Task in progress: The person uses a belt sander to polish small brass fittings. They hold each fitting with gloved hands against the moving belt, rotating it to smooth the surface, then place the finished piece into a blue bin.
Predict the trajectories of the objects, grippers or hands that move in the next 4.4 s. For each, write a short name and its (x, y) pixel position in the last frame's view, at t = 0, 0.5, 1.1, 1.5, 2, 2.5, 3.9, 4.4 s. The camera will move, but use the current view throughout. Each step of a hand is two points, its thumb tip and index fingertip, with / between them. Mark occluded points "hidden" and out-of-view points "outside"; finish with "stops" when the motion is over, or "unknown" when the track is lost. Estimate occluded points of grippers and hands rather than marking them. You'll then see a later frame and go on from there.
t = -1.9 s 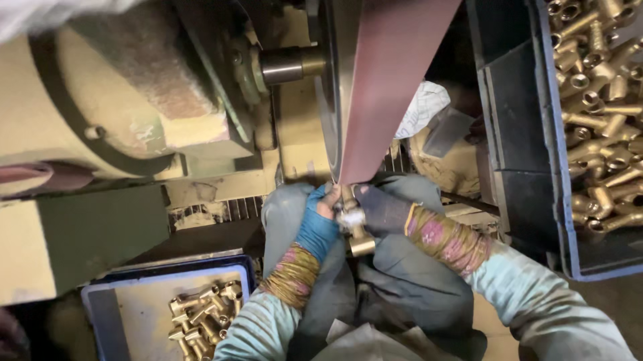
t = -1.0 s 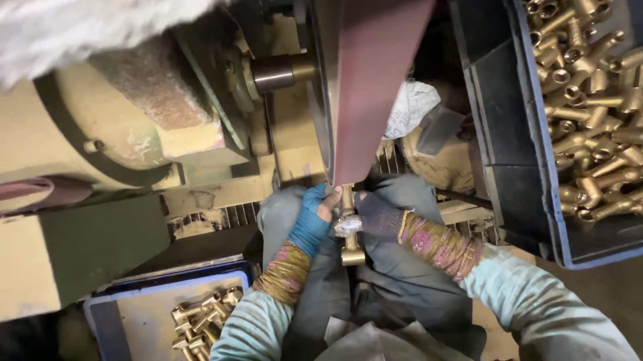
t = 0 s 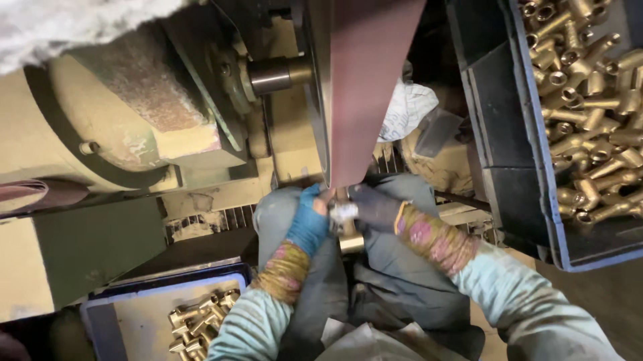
brass pipe fitting with T-shaped ends: (346, 212) (362, 249) (363, 236) (350, 213) (345, 214) (346, 200) (348, 211) (349, 211)
small grey rag: hidden (337, 230) (340, 220) (333, 190) hidden hidden hidden hidden
left hand: (334, 191)/(339, 190) (360, 248)/(349, 218) (350, 225)/(351, 203) (343, 194)/(341, 184) (336, 188)/(337, 193) (334, 179)/(341, 181) (336, 190)/(338, 191) (335, 191)/(337, 191)
right hand: (332, 214)/(325, 203) (365, 259)/(355, 220) (361, 260)/(349, 210) (333, 230)/(330, 196) (330, 228)/(325, 205) (336, 203)/(330, 198) (333, 228)/(328, 217) (337, 227)/(330, 217)

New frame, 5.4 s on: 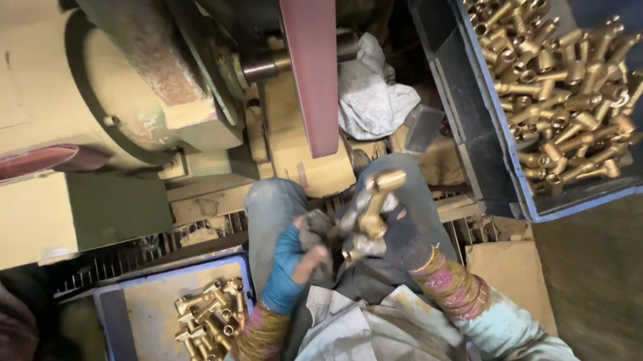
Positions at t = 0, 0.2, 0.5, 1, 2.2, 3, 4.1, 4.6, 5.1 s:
brass pipe fitting with T-shaped ends: (371, 221) (370, 212) (380, 213) (388, 188) (361, 143) (368, 149) (389, 204) (365, 152) (367, 147)
small grey rag: (318, 237) (321, 234) (326, 227) (334, 213) (340, 198) (333, 197) (337, 233) (337, 204) (339, 201)
left hand: (332, 246)/(324, 215) (338, 247)/(331, 224) (330, 233)/(335, 208) (354, 220)/(343, 188) (347, 175)/(346, 173) (339, 174)/(342, 169) (339, 209)/(346, 216) (348, 184)/(347, 177) (345, 176)/(346, 172)
right hand: (368, 229)/(365, 197) (357, 228)/(361, 200) (422, 190)/(380, 178) (391, 192)/(381, 179) (351, 152)/(366, 144) (353, 166)/(358, 157) (389, 200)/(380, 176) (362, 164)/(363, 148) (359, 161)/(361, 148)

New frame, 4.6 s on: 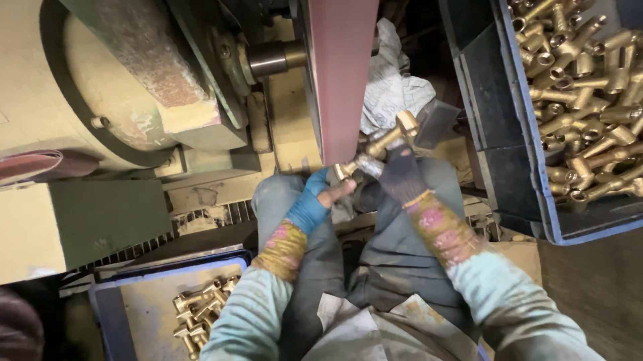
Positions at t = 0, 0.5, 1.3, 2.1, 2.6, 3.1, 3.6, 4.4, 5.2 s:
brass pipe fitting with T-shaped ends: (375, 149) (376, 143) (377, 161) (398, 239) (387, 163) (370, 136) (390, 130) (381, 154) (380, 150)
small grey rag: (342, 204) (343, 198) (333, 202) (341, 226) (346, 222) (344, 197) (343, 195) (339, 195) (344, 205)
left hand: (354, 185)/(353, 174) (351, 173)/(351, 167) (348, 174)/(350, 166) (348, 226)/(354, 217) (357, 207)/(356, 190) (352, 173)/(353, 170) (350, 169)/(354, 163) (351, 169)/(351, 173) (357, 187)/(352, 166)
right hand: (371, 163)/(373, 146) (367, 157)/(370, 142) (366, 168)/(368, 155) (396, 247)/(380, 211) (373, 179)/(377, 154) (378, 149)/(369, 131) (375, 160)/(372, 153) (375, 174)/(375, 164) (370, 160)/(383, 148)

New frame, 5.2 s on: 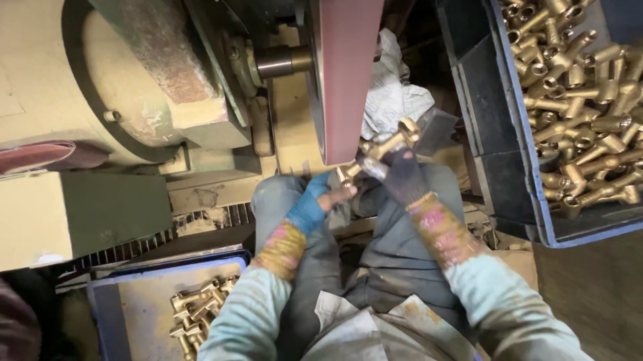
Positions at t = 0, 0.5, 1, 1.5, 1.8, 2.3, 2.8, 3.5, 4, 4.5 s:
brass pipe fitting with T-shaped ends: (376, 153) (376, 140) (377, 154) (381, 158) (376, 240) (348, 275) (227, 292) hidden hidden hidden
brass pipe fitting with T-shaped ends: hidden hidden hidden hidden hidden hidden hidden hidden (526, 114) (574, 104)
small grey rag: (341, 206) (342, 201) (338, 206) (338, 201) (327, 214) (289, 260) (206, 334) (220, 258) (232, 219) (237, 227)
left hand: (353, 188)/(349, 168) (349, 176)/(349, 169) (350, 180)/(350, 177) (352, 175)/(351, 178) (339, 218)/(341, 198) (288, 266)/(291, 235) (197, 328)/(202, 312) (217, 249)/(220, 245) (232, 214)/(224, 199) (245, 227)/(231, 212)
right hand: (366, 163)/(379, 152) (364, 151)/(376, 145) (366, 162)/(374, 156) (369, 169)/(373, 164) (373, 244)/(375, 229) (363, 278)/(363, 249) (306, 247)/(297, 215) (424, 241)/(434, 218) (531, 143)/(529, 123) (598, 131)/(589, 114)

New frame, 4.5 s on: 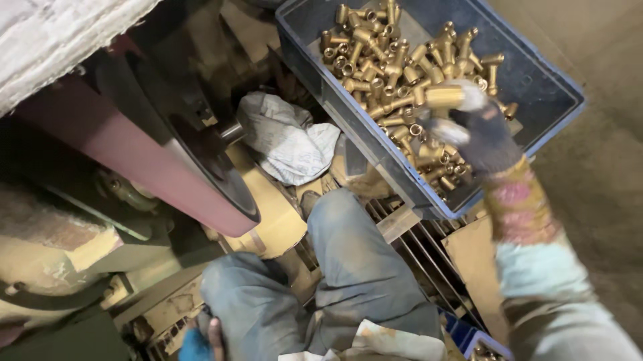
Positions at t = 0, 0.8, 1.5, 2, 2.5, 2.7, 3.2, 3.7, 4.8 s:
brass pipe fitting with T-shaped ends: (407, 102) (316, 318) (294, 267) (288, 274) (295, 267) (294, 266) (292, 261) (291, 266) (290, 253)
small grey rag: (206, 323) (280, 314) (271, 253) (261, 259) (271, 252) (271, 247) (270, 246) (269, 245) hidden
left hand: (213, 319)/(195, 311) (294, 319)/(283, 289) (277, 249)/(277, 243) (269, 260)/(263, 245) (278, 250)/(275, 242) (278, 246)/(278, 243) (277, 245)/(283, 237) stops
right hand: (434, 117)/(424, 104) (319, 329)/(305, 301) (289, 287)/(279, 265) (287, 292)/(274, 265) (290, 282)/(284, 261) (286, 282)/(279, 262) (292, 270)/(279, 258) (278, 282)/(273, 270) (274, 263)/(277, 260)

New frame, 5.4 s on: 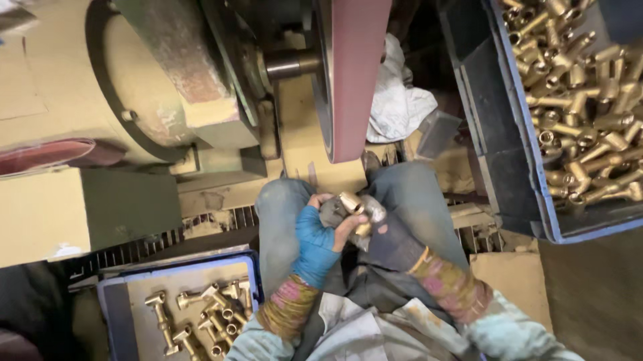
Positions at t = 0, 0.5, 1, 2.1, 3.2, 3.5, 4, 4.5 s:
brass pipe fitting with T-shaped ends: (360, 221) (349, 206) (340, 188) (343, 205) (345, 231) (344, 245) (356, 222) (341, 205)
small grey rag: (334, 211) (328, 181) hidden (326, 181) (303, 238) (330, 217) (336, 204) (327, 180)
left hand: (362, 218)/(341, 199) (337, 182)/(339, 175) (330, 179)/(337, 175) (334, 180)/(336, 181) (311, 233)/(320, 223) (337, 231)/(333, 211) (344, 213)/(341, 190) (335, 183)/(335, 175)
right hand: (352, 239)/(347, 211) (345, 209)/(337, 189) (331, 199)/(326, 191) (338, 211)/(331, 202) (346, 235)/(345, 213) (373, 243)/(353, 234) (351, 244)/(345, 213) (332, 219)/(324, 199)

